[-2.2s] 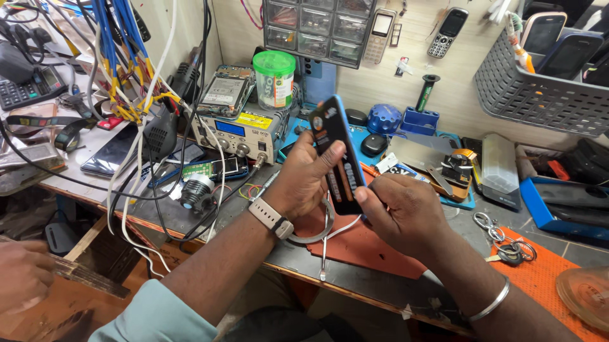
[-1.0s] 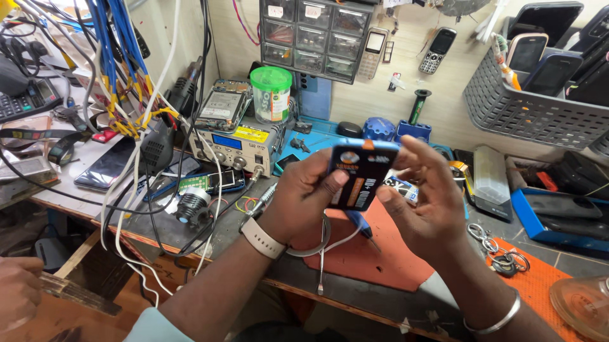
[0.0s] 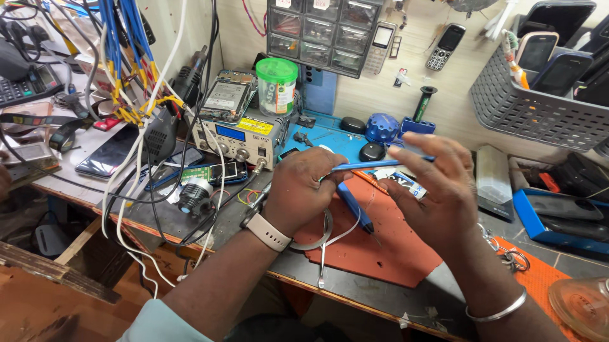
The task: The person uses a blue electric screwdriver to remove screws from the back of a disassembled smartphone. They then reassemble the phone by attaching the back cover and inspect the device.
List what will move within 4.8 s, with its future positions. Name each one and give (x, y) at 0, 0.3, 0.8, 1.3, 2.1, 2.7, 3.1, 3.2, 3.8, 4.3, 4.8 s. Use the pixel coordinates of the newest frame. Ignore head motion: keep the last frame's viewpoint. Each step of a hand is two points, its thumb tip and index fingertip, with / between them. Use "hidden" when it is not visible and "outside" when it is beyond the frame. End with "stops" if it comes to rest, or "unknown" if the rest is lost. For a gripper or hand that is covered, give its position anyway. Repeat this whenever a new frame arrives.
blue smartphone: (371, 164) (373, 168) (382, 148) (376, 180) (339, 130) (308, 115) (346, 143) (353, 149) (362, 156) (380, 162) (374, 159)
printed screen protector film: (380, 165) (381, 160) (382, 151) (376, 180) (345, 191) (391, 214) stops
left hand: (349, 176)/(344, 166) (356, 180)/(349, 164) (347, 167)/(349, 156) (338, 157)/(381, 192) (309, 133)/(356, 155) (268, 117)/(329, 121) (323, 143)/(353, 156) (332, 152)/(356, 159) (351, 175)/(359, 161) (370, 193)/(359, 171) (366, 188)/(361, 169)
right hand: (387, 183)/(397, 152) (399, 175)/(400, 164) (410, 164)/(421, 140) (428, 153)/(416, 143) (386, 226)/(388, 220) (428, 166)/(434, 138) (396, 169)/(393, 149) (385, 177)/(384, 151) (385, 174)/(384, 157) (394, 171)/(394, 159) (394, 172)/(393, 156)

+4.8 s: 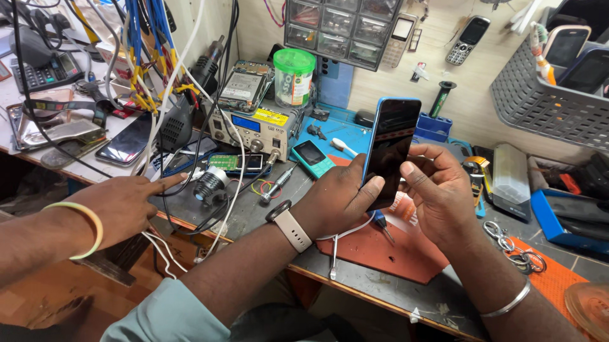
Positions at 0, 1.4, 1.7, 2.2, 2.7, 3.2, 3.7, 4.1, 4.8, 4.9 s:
blue smartphone: (389, 154) (371, 153) (378, 154) (388, 153) (390, 152) (390, 151) (388, 152) (389, 151) (386, 153) (393, 160)
left hand: (380, 183)/(375, 164) (364, 173)/(374, 160) (373, 176)/(378, 161) (379, 178)/(377, 163) (381, 179)/(379, 164) (380, 179)/(377, 163) (379, 178)/(379, 164) (379, 178)/(378, 164) (380, 176)/(385, 162) (385, 182)/(382, 157)
right hand: (409, 168)/(408, 151) (399, 170)/(395, 151) (404, 169)/(402, 150) (412, 167)/(408, 149) (414, 166)/(409, 148) (415, 166)/(408, 148) (414, 167)/(408, 148) (412, 167)/(407, 148) (407, 168)/(401, 148) (406, 168)/(396, 153)

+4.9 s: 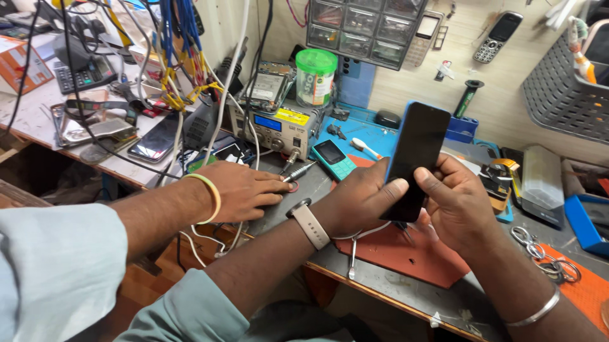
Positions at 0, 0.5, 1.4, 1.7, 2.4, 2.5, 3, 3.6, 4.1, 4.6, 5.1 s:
blue smartphone: (415, 161) (429, 165) (327, 112) (335, 116) (349, 129) (348, 129) (336, 121) (368, 146) (443, 157) (453, 158) (449, 162)
blue electric screwdriver: (400, 220) (400, 220) (383, 194) (399, 185) stops
orange and white toothbrush: (371, 153) (371, 153) (371, 153) (371, 153) (371, 153) (371, 153) (397, 165) (440, 140) (443, 130) (447, 119) (446, 115)
left hand: (405, 183)/(403, 158) (391, 164)/(352, 104) (320, 116)/(336, 119) (323, 121)/(335, 127) (331, 129)/(339, 134) (330, 130)/(339, 133) (320, 123)/(331, 132) (350, 139)/(358, 134) (320, 119)/(334, 120) (390, 298)/(360, 225) (339, 246)/(345, 230)
right hand: (428, 170)/(418, 153) (452, 158)/(436, 162) (383, 217)/(390, 184) (412, 183)/(430, 162) (415, 182)/(421, 170) (413, 184)/(418, 176) (421, 186)/(432, 181) (434, 156)/(456, 150) (466, 146)/(446, 140) (473, 143)/(459, 136) (469, 146)/(459, 144)

